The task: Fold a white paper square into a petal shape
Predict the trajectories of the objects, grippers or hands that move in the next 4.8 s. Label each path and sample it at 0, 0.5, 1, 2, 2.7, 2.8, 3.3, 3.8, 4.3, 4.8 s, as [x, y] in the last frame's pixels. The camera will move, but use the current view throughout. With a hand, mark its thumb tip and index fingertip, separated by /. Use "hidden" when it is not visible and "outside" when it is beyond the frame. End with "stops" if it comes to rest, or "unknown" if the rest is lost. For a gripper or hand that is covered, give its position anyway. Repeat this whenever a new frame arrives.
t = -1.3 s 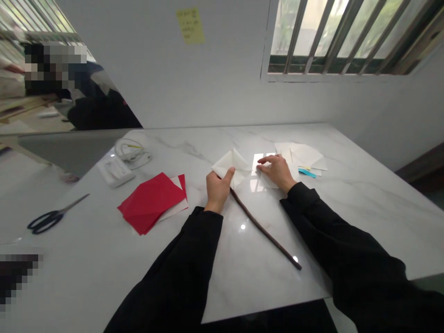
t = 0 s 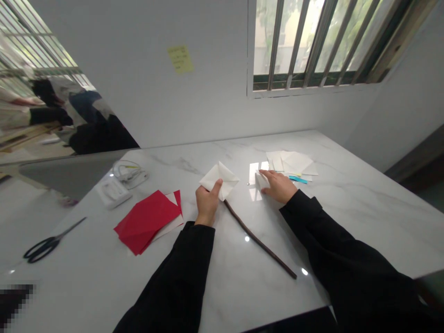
partly folded white paper square: [220, 179] [221, 179] [222, 180] [230, 185] [231, 187] [231, 187] [237, 189] [237, 192] [241, 197] [241, 195]
folded white paper petal: [265, 181] [283, 152] [286, 169] [294, 162] stops
left hand: [222, 179]/[218, 179] [222, 179]/[219, 178] [225, 179]/[222, 179] [232, 185]/[229, 185] [234, 186]/[229, 185] [235, 186]/[230, 185] [240, 189]/[236, 186] [243, 191]/[238, 189] [247, 195]/[244, 192] [244, 199]/[243, 195]
right hand: [264, 189]/[259, 172] [291, 151]/[285, 143] [282, 167]/[281, 161] [271, 177]/[270, 175] [274, 175]/[272, 175] [273, 172]/[272, 173] [255, 183]/[259, 184] [250, 187]/[252, 186] [245, 196]/[245, 197] [245, 195]/[244, 196]

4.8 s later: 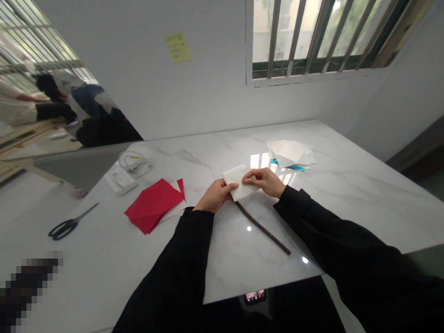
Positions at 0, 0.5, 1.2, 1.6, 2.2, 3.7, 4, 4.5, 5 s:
left hand: [242, 185]/[241, 182] [244, 185]/[242, 180] [244, 185]/[242, 178] [245, 184]/[243, 179] [246, 184]/[243, 179] [244, 178]/[240, 170] stops
right hand: [243, 182]/[242, 184] [243, 180]/[243, 182] [242, 179]/[242, 180] [242, 178]/[245, 175] [243, 180]/[243, 169] stops

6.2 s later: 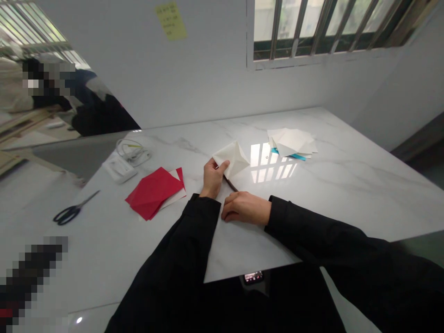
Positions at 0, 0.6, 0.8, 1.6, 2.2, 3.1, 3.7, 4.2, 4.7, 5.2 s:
left hand: [231, 161]/[227, 157] [229, 161]/[224, 157] [230, 163]/[226, 156] [235, 165]/[233, 160] [239, 168]/[235, 162] [236, 165]/[220, 150] [233, 163]/[226, 161] [234, 164]/[221, 148] [235, 163]/[224, 151] [226, 161]/[224, 154]
right hand: [223, 221]/[224, 223] [243, 170]/[249, 170] [250, 160]/[253, 161] [242, 175]/[243, 171] [244, 164]/[245, 163] [246, 162]/[246, 163] [249, 155]/[245, 152] [245, 165]/[244, 154] [246, 162]/[245, 150] [249, 165]/[246, 150]

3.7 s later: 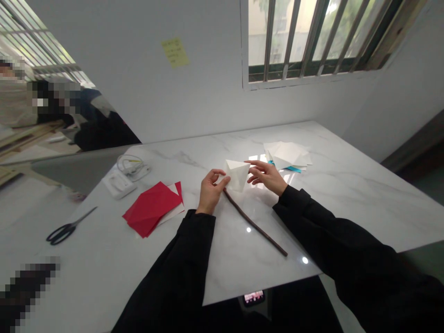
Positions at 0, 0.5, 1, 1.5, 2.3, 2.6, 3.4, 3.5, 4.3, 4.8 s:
partly folded white paper square: [237, 174] [239, 175] [236, 174] [237, 175] [239, 180] [239, 181] [231, 181] [233, 184] [236, 184] [232, 180]
left hand: [232, 177]/[226, 175] [233, 178]/[221, 162] [234, 177]/[223, 165] [225, 175]/[224, 168] [230, 177]/[227, 172] [232, 178]/[231, 175] [220, 174]/[217, 169] [223, 175]/[220, 171] [233, 180]/[224, 168] [229, 177]/[220, 167]
right hand: [248, 169]/[244, 165] [244, 179]/[243, 167] [245, 175]/[243, 164] [247, 179]/[244, 164] [243, 179]/[242, 167] [244, 172]/[240, 171] [246, 177]/[245, 152] [247, 182]/[244, 153] [243, 184]/[243, 157] [241, 196]/[234, 182]

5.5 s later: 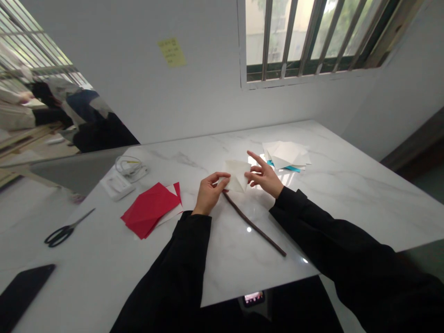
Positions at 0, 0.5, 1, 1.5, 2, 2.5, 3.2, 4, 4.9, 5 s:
partly folded white paper square: [237, 176] [235, 178] [235, 179] [234, 180] [228, 179] [224, 177] [224, 177] [227, 179] stops
left hand: [232, 177]/[230, 177] [233, 178]/[224, 166] [235, 179]/[234, 176] [234, 180]/[232, 177] [231, 178]/[227, 175] stops
right hand: [244, 174]/[244, 154] [242, 176]/[241, 174] [241, 175]/[240, 177] [243, 172]/[245, 172] [253, 162]/[252, 166] [256, 173]/[252, 174] [255, 178]/[254, 178] [249, 177]/[249, 172] [250, 171]/[251, 170] [251, 168]/[252, 168]

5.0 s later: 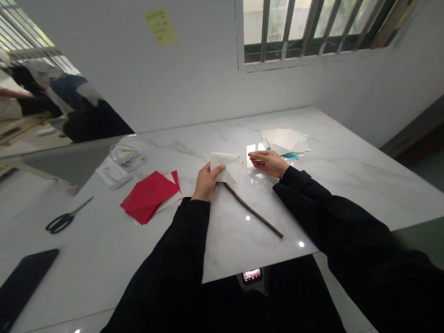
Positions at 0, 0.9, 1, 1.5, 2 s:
right hand: [248, 156]/[249, 156] [254, 152]/[255, 150] [251, 153]/[253, 152] [247, 156]/[249, 154] [239, 165]/[241, 165]

